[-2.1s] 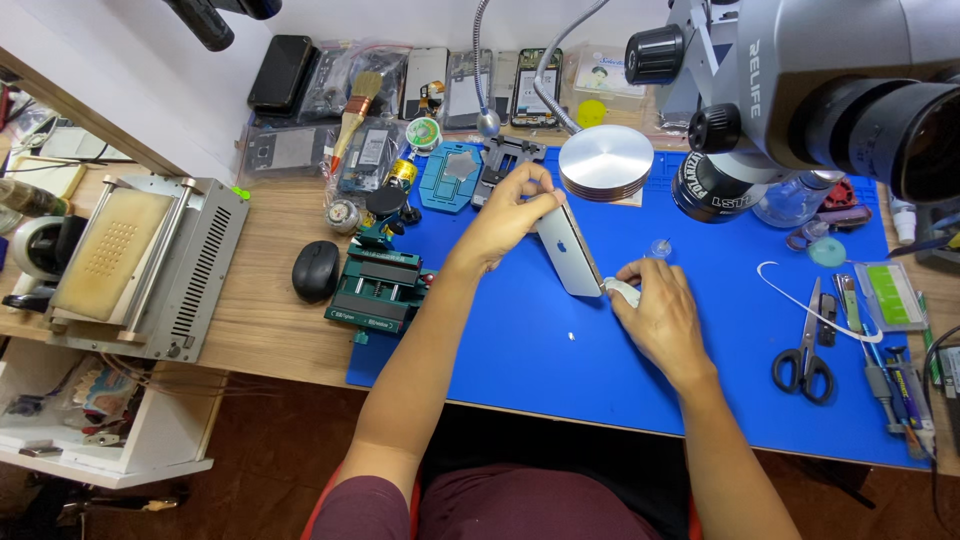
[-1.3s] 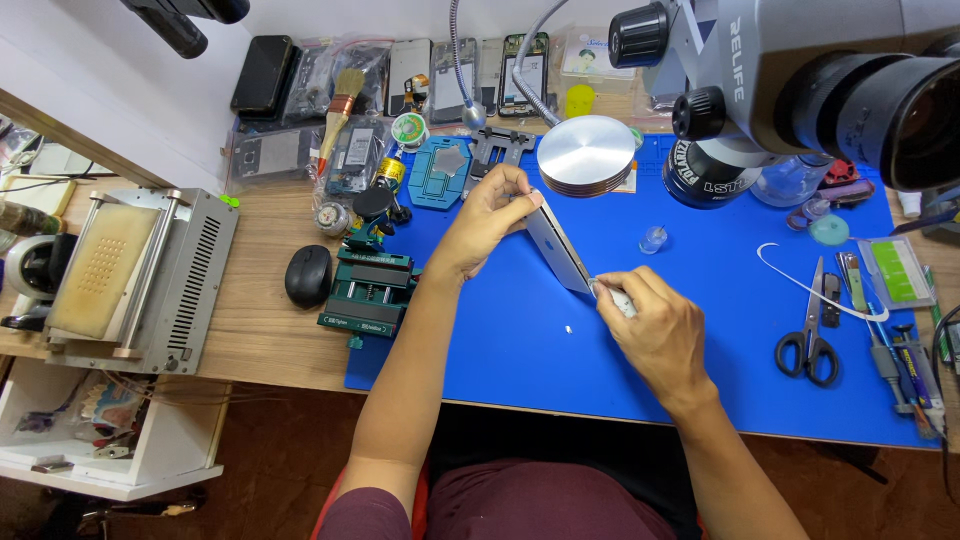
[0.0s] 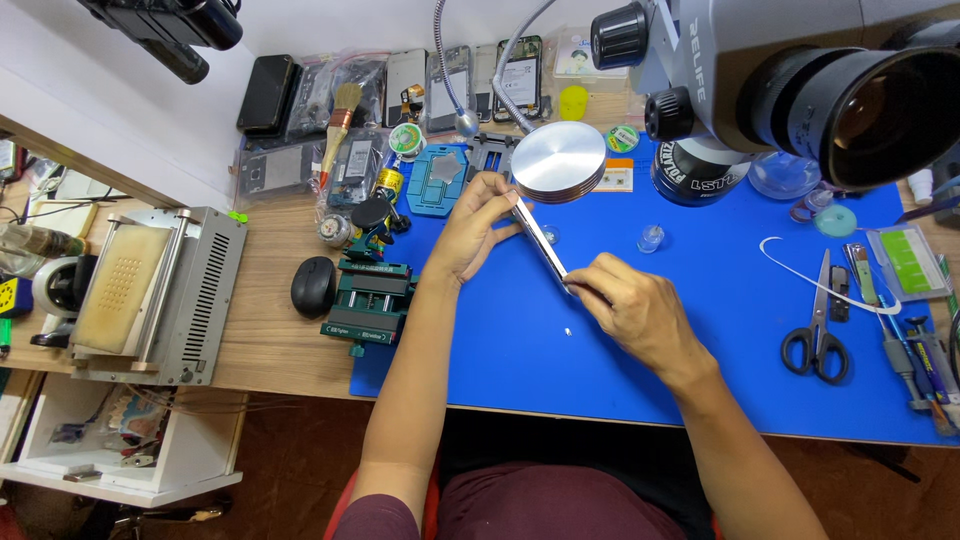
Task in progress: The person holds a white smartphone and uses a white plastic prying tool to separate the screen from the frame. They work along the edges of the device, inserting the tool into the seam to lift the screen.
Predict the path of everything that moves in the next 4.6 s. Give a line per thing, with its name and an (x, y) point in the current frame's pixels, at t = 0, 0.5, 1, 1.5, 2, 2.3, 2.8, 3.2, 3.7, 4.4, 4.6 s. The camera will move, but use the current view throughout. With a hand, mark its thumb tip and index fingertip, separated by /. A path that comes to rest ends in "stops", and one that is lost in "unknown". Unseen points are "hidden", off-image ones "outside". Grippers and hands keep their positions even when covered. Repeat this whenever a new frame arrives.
flat white plastic prying tool: (597, 294) (607, 289) (621, 278) (620, 280) (623, 275) (624, 279) (622, 296) (609, 297) (604, 299) hidden hidden
left hand: (519, 194)/(507, 191) (515, 193)/(504, 191) (514, 194)/(503, 194) (524, 212)/(499, 197) (524, 213)/(499, 199) (516, 218)/(491, 202) (515, 223)/(489, 209) (525, 223)/(496, 209) (529, 228)/(500, 215) (522, 228)/(495, 214) (520, 225)/(493, 210)
right hand: (575, 285)/(570, 282) (580, 279)/(577, 272) (592, 269)/(588, 264) (592, 273)/(590, 265) (608, 260)/(600, 253) (605, 277)/(601, 252) (594, 282)/(599, 281) (585, 281)/(594, 287) (588, 285)/(596, 291) (579, 281)/(577, 279) (575, 276)/(573, 274)

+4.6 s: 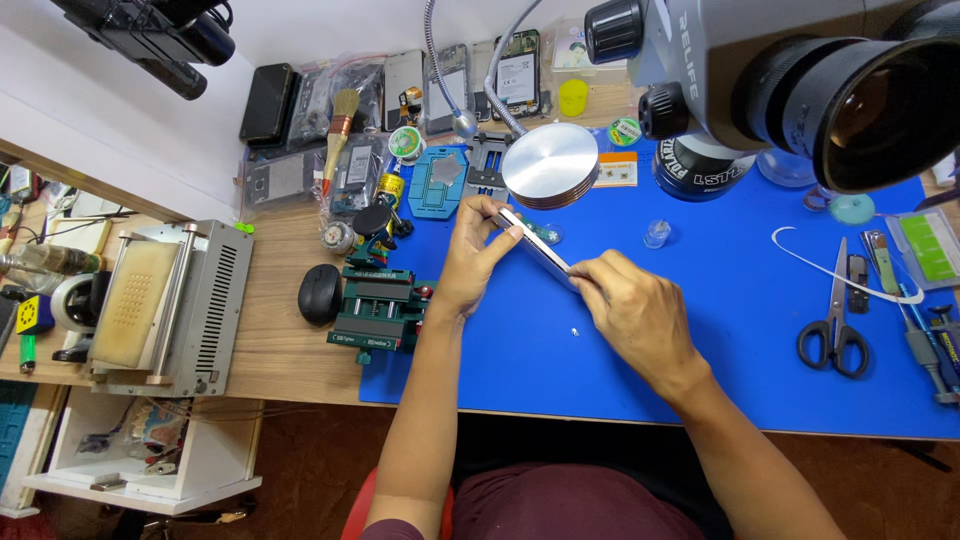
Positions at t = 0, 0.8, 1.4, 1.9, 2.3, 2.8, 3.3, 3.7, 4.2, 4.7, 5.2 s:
flat white plastic prying tool: hidden (600, 279) (601, 303) (590, 290) (588, 287) (587, 284) (584, 283) (583, 282) (617, 274) (659, 260) (659, 260)
left hand: (520, 228)/(493, 213) (514, 225)/(489, 210) (516, 235)/(488, 219) (519, 232)/(498, 222) (518, 227)/(503, 220) (518, 220)/(511, 217) (522, 222)/(516, 219) (533, 231)/(528, 185) (517, 221)/(499, 216) stops
right hand: (577, 278)/(575, 277) (576, 272)/(571, 265) (575, 288)/(575, 286) (565, 272)/(567, 269) (561, 269)/(557, 263) (562, 268)/(562, 263) (562, 266)/(558, 260) (559, 269)/(559, 262) (616, 263)/(614, 256) (577, 266)/(569, 264) (569, 258)/(568, 260)

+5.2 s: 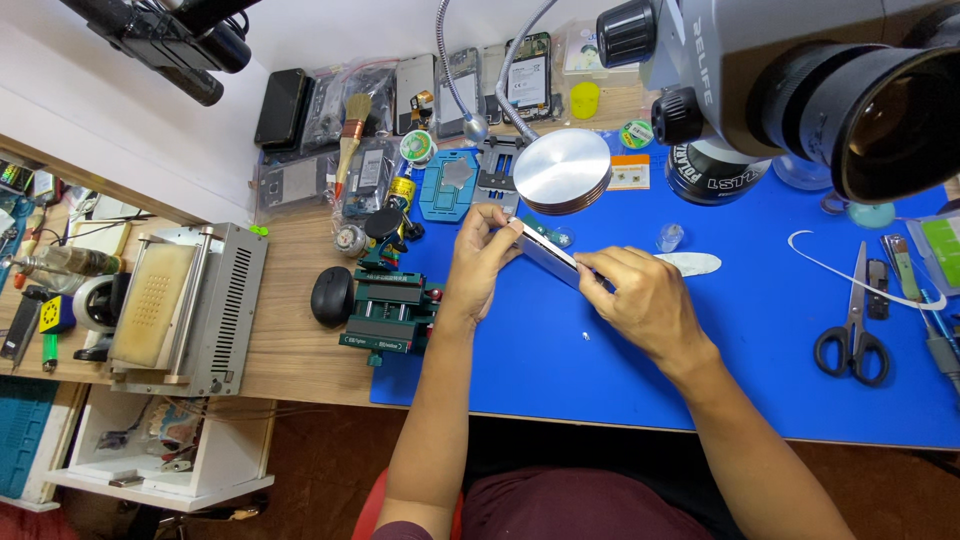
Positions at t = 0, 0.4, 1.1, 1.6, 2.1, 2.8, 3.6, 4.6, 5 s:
white smartphone: (549, 255) (550, 257) (550, 261) (550, 260) (549, 253) (544, 216) (543, 220) (531, 227) (542, 215)
left hand: (519, 223)/(503, 223) (521, 226)/(504, 225) (516, 226)/(500, 226) (512, 227)/(495, 229) (511, 214)/(496, 216) (540, 153)/(536, 129) (521, 255)/(517, 228) (497, 257)/(485, 219) (465, 220)/(468, 194)
right hand: (580, 263)/(578, 265) (578, 264)/(579, 267) (592, 278)/(588, 266) (598, 281)/(592, 277) (588, 258)/(575, 256) (548, 239)/(554, 185) (533, 241)/(552, 194) (576, 214)/(545, 191) (588, 208)/(560, 192)

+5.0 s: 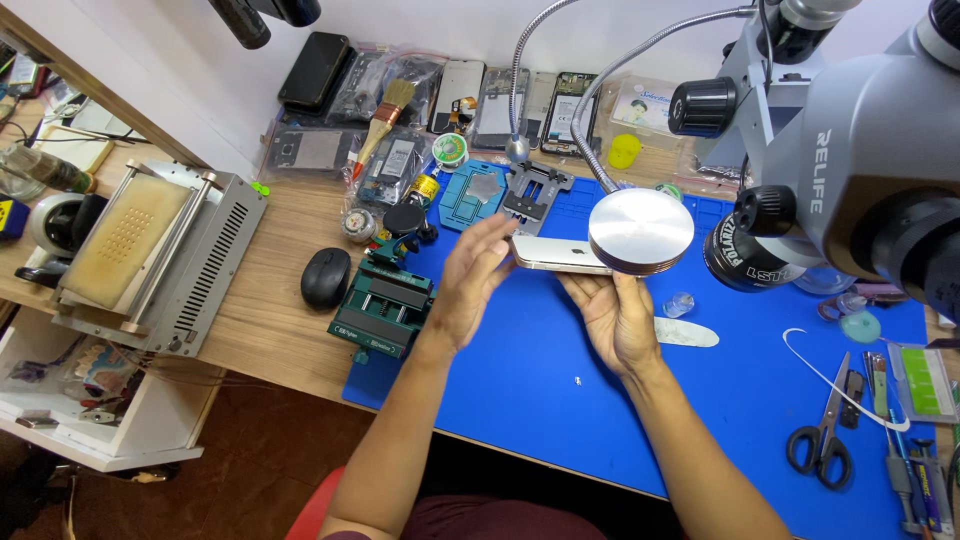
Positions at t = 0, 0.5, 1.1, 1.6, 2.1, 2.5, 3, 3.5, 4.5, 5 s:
white smartphone: (573, 255) (569, 258) (567, 257) (567, 258) (566, 259) (567, 262) (566, 300) (533, 263) (541, 246) (544, 245)
left hand: (507, 243)/(507, 215) (510, 266)/(520, 240) (512, 256)/(519, 242) (514, 257)/(517, 243) (513, 255)/(514, 246) (509, 257)/(514, 247) (534, 276)/(586, 294) (545, 273)/(543, 247) (563, 267)/(544, 224) (565, 261)/(548, 215)
right hand: (621, 261)/(597, 238) (615, 263)/(592, 240) (613, 262)/(589, 244) (618, 263)/(591, 244) (617, 264)/(593, 244) (619, 266)/(590, 248) (628, 271)/(577, 273) (589, 288)/(580, 277) (590, 298)/(583, 290) (596, 288)/(592, 284)

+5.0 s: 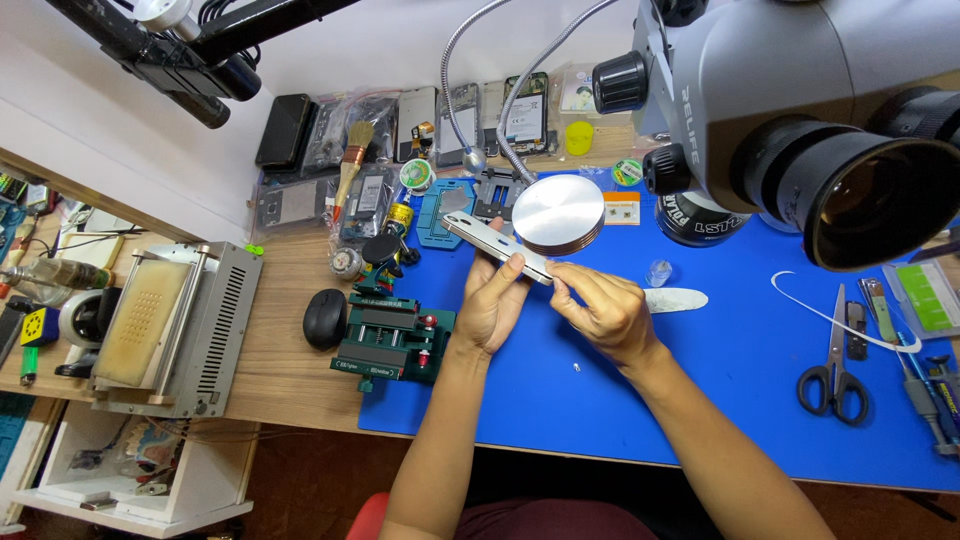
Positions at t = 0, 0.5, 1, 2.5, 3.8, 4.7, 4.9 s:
left hand: (523, 258)/(503, 218) (503, 260)/(495, 220) (505, 264)/(502, 229) (512, 264)/(493, 234) (498, 259)/(471, 223) (494, 253)/(476, 227) (493, 251)/(483, 227)
right hand: (553, 277)/(547, 274) (555, 277)/(552, 271) (557, 276)/(553, 269) (562, 276)/(553, 273) (570, 270)/(566, 264) stops

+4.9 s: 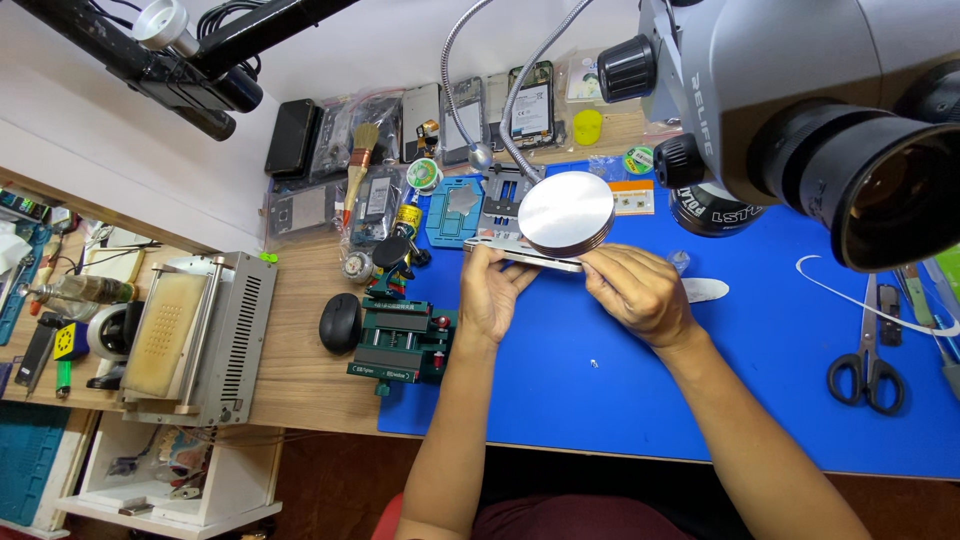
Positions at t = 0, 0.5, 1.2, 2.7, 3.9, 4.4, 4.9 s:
white smartphone: (522, 252) (525, 253) (510, 251) (539, 269) (511, 262) (529, 271) (513, 288)
flat white plastic prying tool: (701, 289) (701, 289) (701, 289) (701, 289) (701, 289) (656, 295) (664, 322)
left hand: (502, 250)/(491, 225) (493, 251)/(509, 229) (495, 254)/(457, 229) (524, 279)/(494, 246) (492, 274)/(464, 244) (501, 276)/(498, 243) (498, 297)/(463, 262)
right hand: (583, 264)/(581, 258) (590, 261)/(585, 253) (603, 307)/(618, 319) (756, 267)/(759, 256) (690, 301)/(697, 267) (686, 306)/(688, 277) (628, 324)/(642, 309)

